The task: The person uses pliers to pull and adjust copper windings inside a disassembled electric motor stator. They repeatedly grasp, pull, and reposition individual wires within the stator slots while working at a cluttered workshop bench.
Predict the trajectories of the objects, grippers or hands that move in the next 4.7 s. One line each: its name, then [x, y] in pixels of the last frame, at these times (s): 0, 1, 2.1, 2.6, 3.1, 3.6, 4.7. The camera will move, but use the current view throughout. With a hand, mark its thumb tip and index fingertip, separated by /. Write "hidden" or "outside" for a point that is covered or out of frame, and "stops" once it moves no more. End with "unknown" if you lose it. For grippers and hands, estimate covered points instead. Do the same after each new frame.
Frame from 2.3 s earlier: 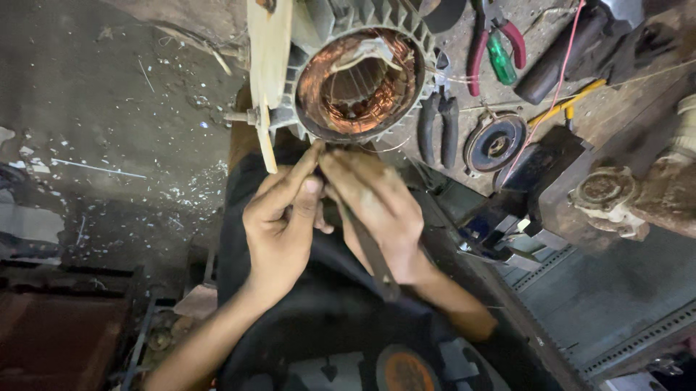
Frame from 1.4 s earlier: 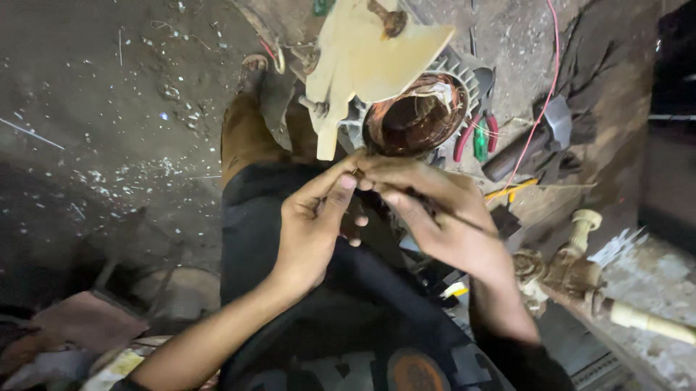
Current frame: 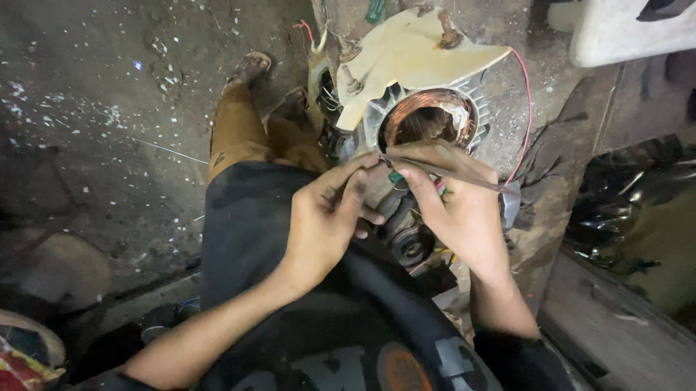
dark hacksaw blade: [446, 173] [417, 209] [418, 221] [501, 201] [406, 212] [327, 221] [229, 167]
left hand: [363, 176]/[376, 158] [366, 180]/[373, 151] [365, 181]/[372, 154] [323, 184]/[357, 145] [339, 175]/[364, 154] [330, 137]/[322, 143] [302, 104]/[297, 111]
right hand: [405, 168]/[401, 151] [383, 171]/[378, 157] [387, 179]/[385, 162] [463, 182]/[449, 168] [556, 247]/[555, 211] [325, 194]/[328, 172] [277, 124]/[308, 137]

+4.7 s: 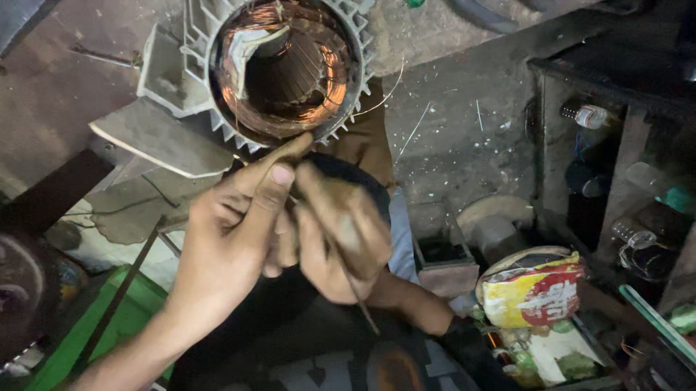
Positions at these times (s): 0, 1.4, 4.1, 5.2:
dark hacksaw blade: [338, 261] [343, 229] [336, 202] [331, 196]
left hand: [283, 172]/[307, 142] [269, 178]/[299, 147] unknown
right hand: [309, 192]/[318, 166] [314, 188]/[317, 164] [328, 138]/[303, 118] [326, 153]/[318, 138]

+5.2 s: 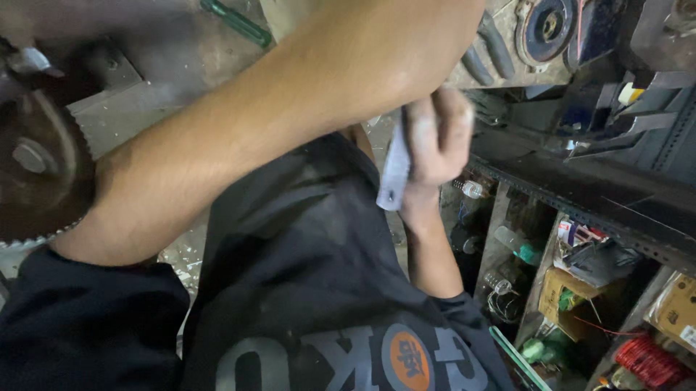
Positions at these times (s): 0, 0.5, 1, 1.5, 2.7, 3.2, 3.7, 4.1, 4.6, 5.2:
dark hacksaw blade: [397, 152] [404, 169] [682, 144] outside outside outside [536, 16] [552, 14] [539, 10] outside
left hand: [453, 39]/[440, 38] [447, 33]/[439, 31] [484, 50]/[504, 6] [504, 113]/[467, 100] [498, 25]/outside [497, 54]/[462, 26] [490, 55]/[466, 25] [489, 56]/[468, 19] [484, 64]/[456, 26] [502, 41]/[468, 30]
right hand: [399, 116]/[417, 93] [400, 109]/[410, 93] [649, 66]/[673, 26] outside [487, 12]/[445, 21] outside [471, 39]/[443, 45] [483, 33]/[455, 45] [477, 36]/[451, 41] outside

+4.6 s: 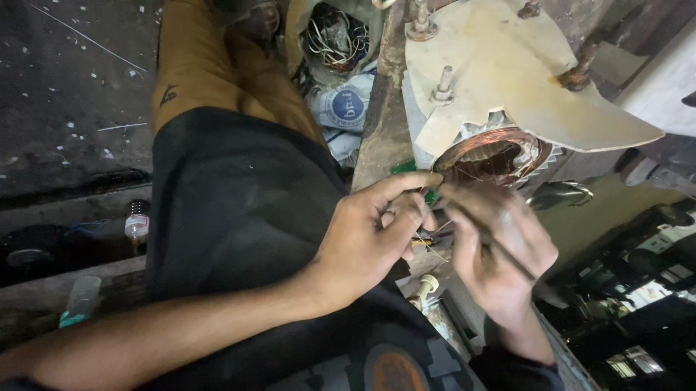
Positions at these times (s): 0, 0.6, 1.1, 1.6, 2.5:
dark hacksaw blade: [492, 241] [551, 224] [516, 219] [525, 222] [472, 260]
left hand: [419, 211]/[436, 180] [429, 217]/[425, 188] [420, 209]/[411, 172] [420, 195]/[420, 178] [420, 195]/[428, 176]
right hand: [454, 201]/[457, 184] [493, 199]/[492, 193] [466, 187]/[469, 180] [480, 193]/[486, 181] [436, 205]/[456, 190]

